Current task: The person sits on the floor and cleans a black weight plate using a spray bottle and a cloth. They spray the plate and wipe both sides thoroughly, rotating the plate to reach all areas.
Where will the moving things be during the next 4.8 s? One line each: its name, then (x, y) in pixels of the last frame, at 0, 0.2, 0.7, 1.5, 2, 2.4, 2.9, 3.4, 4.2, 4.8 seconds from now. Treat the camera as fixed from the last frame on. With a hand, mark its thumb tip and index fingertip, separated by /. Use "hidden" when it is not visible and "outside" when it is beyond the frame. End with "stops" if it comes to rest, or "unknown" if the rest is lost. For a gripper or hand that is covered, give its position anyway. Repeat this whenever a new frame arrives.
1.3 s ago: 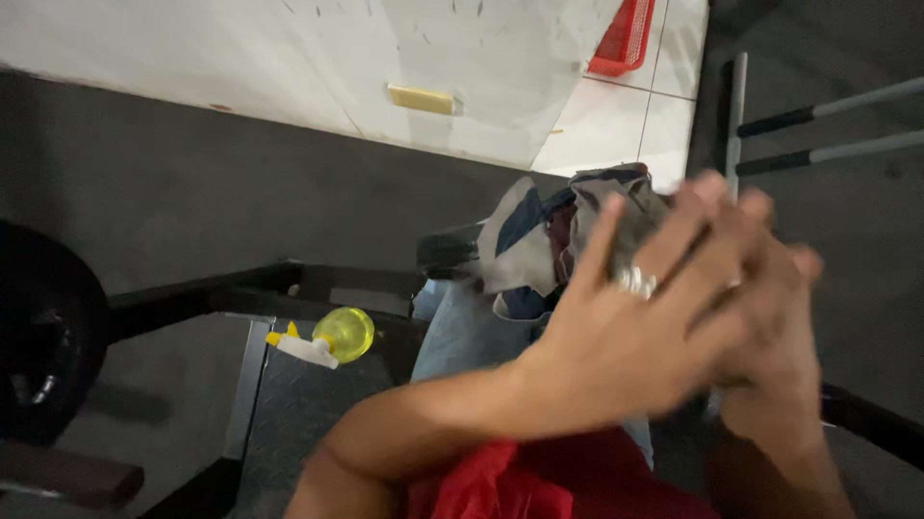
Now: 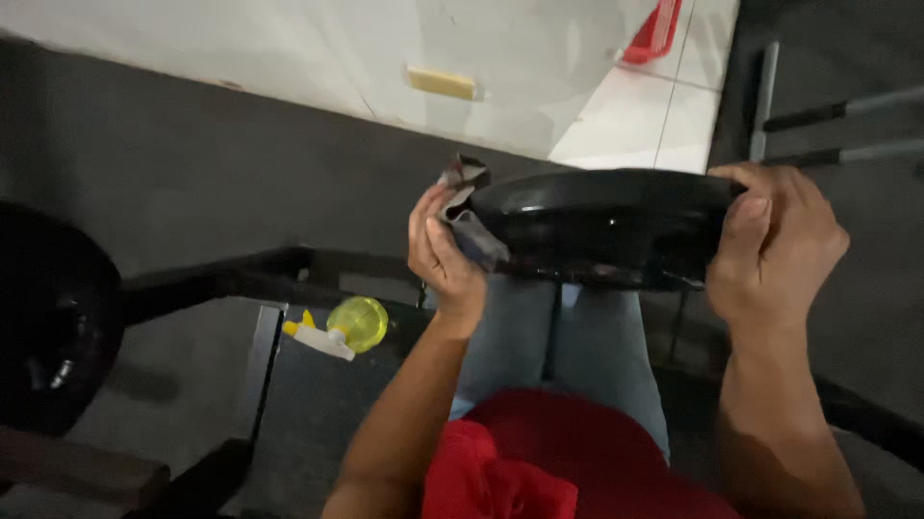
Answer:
black weight plate: (606, 228) (590, 226) (611, 225) (604, 216) (601, 203) (605, 208) (608, 232) (617, 229) (660, 301) (709, 339)
grey and blue cloth: (468, 213) (451, 223) (425, 241) (464, 249) (618, 273) (637, 272) (534, 196) (490, 203) (490, 256) (513, 240)
left hand: (430, 233)/(452, 201) (421, 241)/(434, 215) (382, 259)/(411, 247) (533, 285)/(556, 243) (667, 323)/(674, 295) (676, 337)/(682, 340) (690, 248)/(707, 190) (466, 227)/(474, 200) (484, 310)/(489, 260) (547, 350)/(521, 263)
right hand: (749, 210)/(715, 185) (754, 207)/(713, 182) (765, 214)/(727, 184) (744, 193)/(709, 172) (750, 205)/(719, 159) (757, 215)/(727, 168) (746, 226)/(730, 184) (729, 234)/(717, 188) (834, 253)/(766, 260) (741, 255)/(727, 256)

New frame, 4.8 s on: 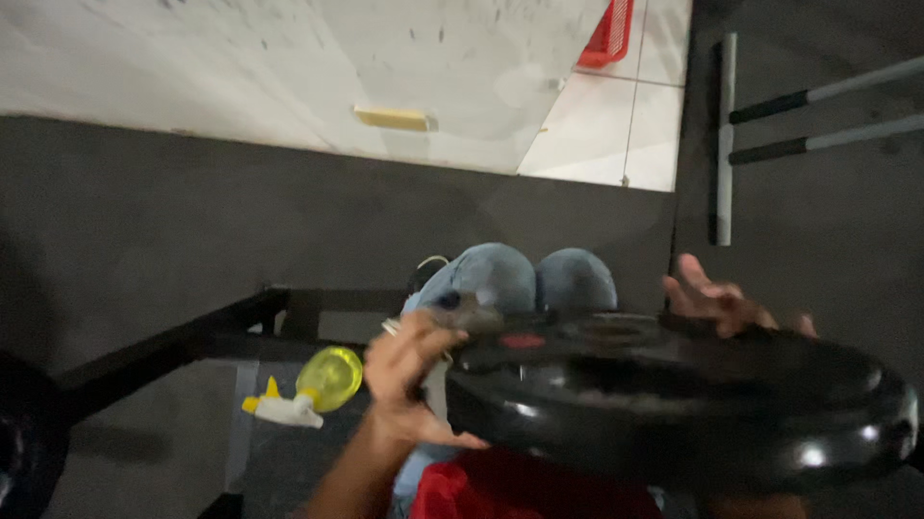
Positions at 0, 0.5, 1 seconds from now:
black weight plate: (671, 396) (565, 331) (569, 341)
grey and blue cloth: (450, 324) (389, 339) (430, 322)
left hand: (490, 451)/(463, 345) (489, 404)/(404, 312) (534, 403)/(449, 306)
right hand: (707, 280)/(690, 290) (604, 269)/(544, 253) (763, 285)/(755, 241)

